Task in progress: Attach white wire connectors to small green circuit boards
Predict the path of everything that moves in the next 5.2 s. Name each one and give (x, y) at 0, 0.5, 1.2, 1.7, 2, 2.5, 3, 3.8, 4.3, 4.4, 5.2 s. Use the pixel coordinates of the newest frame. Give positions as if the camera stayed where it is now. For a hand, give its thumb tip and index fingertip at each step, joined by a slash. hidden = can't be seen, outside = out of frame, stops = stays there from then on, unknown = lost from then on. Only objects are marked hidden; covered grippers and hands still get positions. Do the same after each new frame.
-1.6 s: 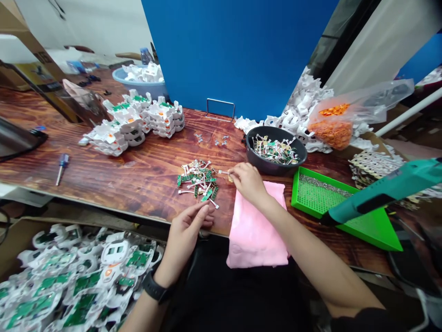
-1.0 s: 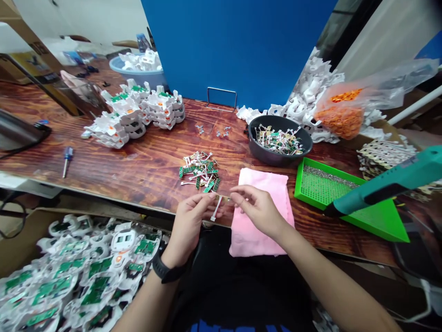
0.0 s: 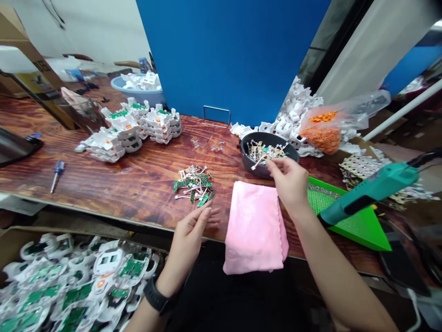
small green circuit board with white wire: hidden hidden (223, 201) (220, 207) (223, 208) (225, 211) (253, 161) hidden hidden hidden hidden
small green circuit board with white wire: hidden hidden hidden hidden hidden hidden (226, 211) (217, 214) (225, 217) (226, 216) (261, 162)
left hand: (211, 210)/(213, 202) (192, 210)/(195, 204) (211, 204)/(219, 208) (216, 208)/(219, 211) (219, 215)/(219, 212) (222, 217)/(225, 217) (217, 214)/(219, 208) (211, 209)/(220, 218) (221, 222)/(225, 214) (222, 222)/(226, 217) (217, 218)/(219, 212)
right hand: (267, 165)/(267, 165) (218, 197)/(213, 192) (228, 199)/(225, 199) (233, 217)/(223, 209) (230, 211)/(228, 207) (231, 212)/(231, 210) (258, 169)/(258, 166) (227, 219)/(226, 218) (232, 218)/(229, 217) (231, 220)/(229, 219) (261, 168)/(261, 168)

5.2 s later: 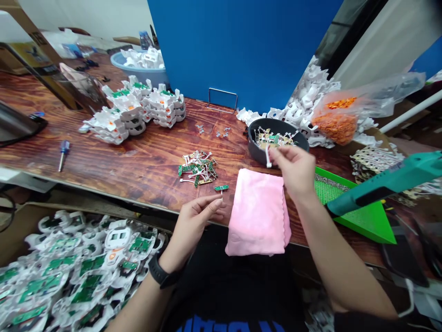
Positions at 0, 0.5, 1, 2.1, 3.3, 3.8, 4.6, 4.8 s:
small green circuit board with white wire: (221, 188) (219, 187) (223, 200) (280, 148) hidden hidden hidden hidden
small green circuit board with white wire: hidden hidden hidden (193, 188) (226, 203) (286, 147) hidden hidden
left hand: (222, 202)/(223, 197) (209, 201)/(209, 188) (218, 205)/(222, 202) (195, 191)/(193, 192) (222, 206)/(223, 210) (205, 187)/(204, 186) (223, 203)/(221, 203) (225, 199)/(221, 201)
right hand: (268, 154)/(269, 154) (224, 191)/(224, 193) (227, 208)/(225, 207) (278, 150)/(284, 144) (232, 206)/(226, 205) (284, 148)/(287, 138) (228, 197)/(224, 196) (228, 196)/(226, 195)

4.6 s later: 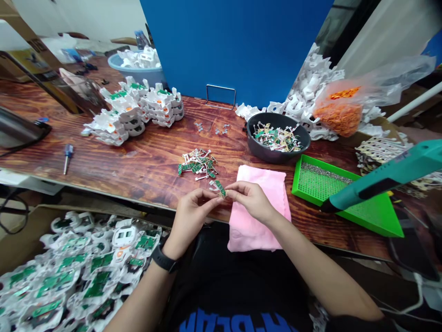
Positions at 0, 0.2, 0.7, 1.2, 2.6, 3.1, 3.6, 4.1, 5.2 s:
small green circuit board with white wire: (220, 188) (222, 189) (225, 186) (223, 185) (231, 165) (259, 134) hidden hidden hidden
small green circuit board with white wire: hidden hidden hidden hidden (215, 188) (208, 188) (219, 201) (225, 201) hidden
left hand: (222, 200)/(219, 200) (224, 196)/(219, 198) (226, 198)/(213, 186) (222, 190)/(219, 190) (214, 192)/(208, 186) (207, 191)/(201, 185) (217, 209)/(216, 197) (220, 209)/(225, 214) (205, 171)/(204, 176)
right hand: (226, 193)/(223, 192) (227, 192)/(225, 191) (230, 189)/(228, 188) (233, 197)/(224, 191) (230, 169)/(230, 164) (254, 139)/(255, 132) (226, 198)/(224, 204) (231, 201)/(230, 205) (254, 163)/(254, 159)

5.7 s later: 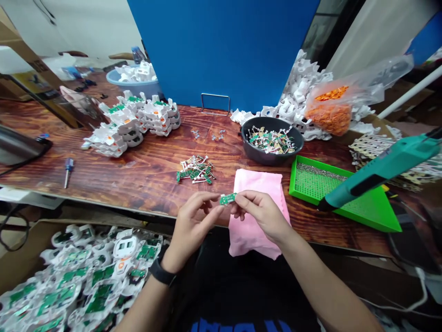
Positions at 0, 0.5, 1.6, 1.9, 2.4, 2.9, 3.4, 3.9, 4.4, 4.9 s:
small green circuit board with white wire: hidden hidden hidden (218, 179) (231, 200) (231, 201) (275, 138) hidden hidden hidden
small green circuit board with white wire: hidden hidden hidden hidden hidden hidden hidden (218, 183) (226, 195) (227, 194)
left hand: (219, 210)/(220, 199) (223, 214)/(224, 210) (209, 174)/(204, 175) (214, 180)/(213, 189) (228, 203)/(229, 201) (228, 203)/(230, 207) (210, 185)/(212, 179) (217, 185)/(219, 182) (222, 195)/(225, 192) (222, 195)/(226, 193)
right hand: (236, 198)/(231, 209) (238, 214)/(230, 207) (270, 140)/(275, 135) (240, 180)/(235, 163) (236, 203)/(231, 206) (238, 200)/(235, 209) (274, 147)/(273, 142) (233, 187)/(228, 181) (234, 196)/(231, 196) (233, 197)/(233, 196)

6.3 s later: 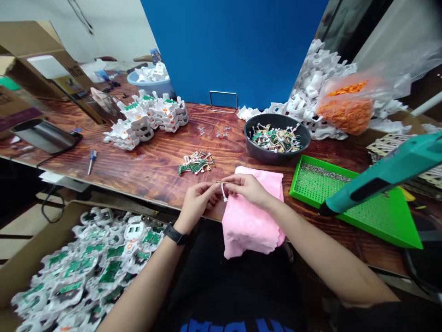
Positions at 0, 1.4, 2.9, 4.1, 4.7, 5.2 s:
left hand: (219, 187)/(221, 190) (231, 108)/(224, 125) (227, 182)/(230, 186) (227, 183)/(225, 173) (226, 181)/(227, 183) (228, 186)/(225, 193)
right hand: (224, 187)/(220, 183) (232, 170)/(229, 177) (231, 176)/(229, 178) (265, 148)/(263, 141) (229, 178)/(227, 180) (229, 178)/(228, 185)

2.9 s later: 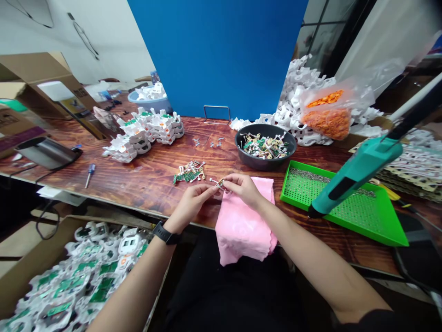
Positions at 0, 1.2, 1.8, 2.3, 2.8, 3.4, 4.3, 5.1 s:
small green circuit board with white wire: hidden (220, 184) (218, 185) (221, 186) (223, 192) (243, 187) (276, 179) (276, 179)
small green circuit board with white wire: hidden hidden hidden hidden hidden (177, 177) (212, 188) (214, 183)
left hand: (218, 189)/(222, 193) (220, 190)/(219, 181) (217, 188)/(219, 190) (220, 193)/(218, 200) (221, 195)/(216, 204) (188, 180)/(183, 174) (211, 192)/(213, 189) (213, 187)/(213, 185)
right hand: (222, 183)/(221, 185) (253, 156)/(251, 149) (221, 185)/(219, 187) (220, 186)/(221, 192) (220, 186)/(221, 191) (261, 152)/(256, 152) (216, 188)/(212, 188) (218, 182)/(217, 182)

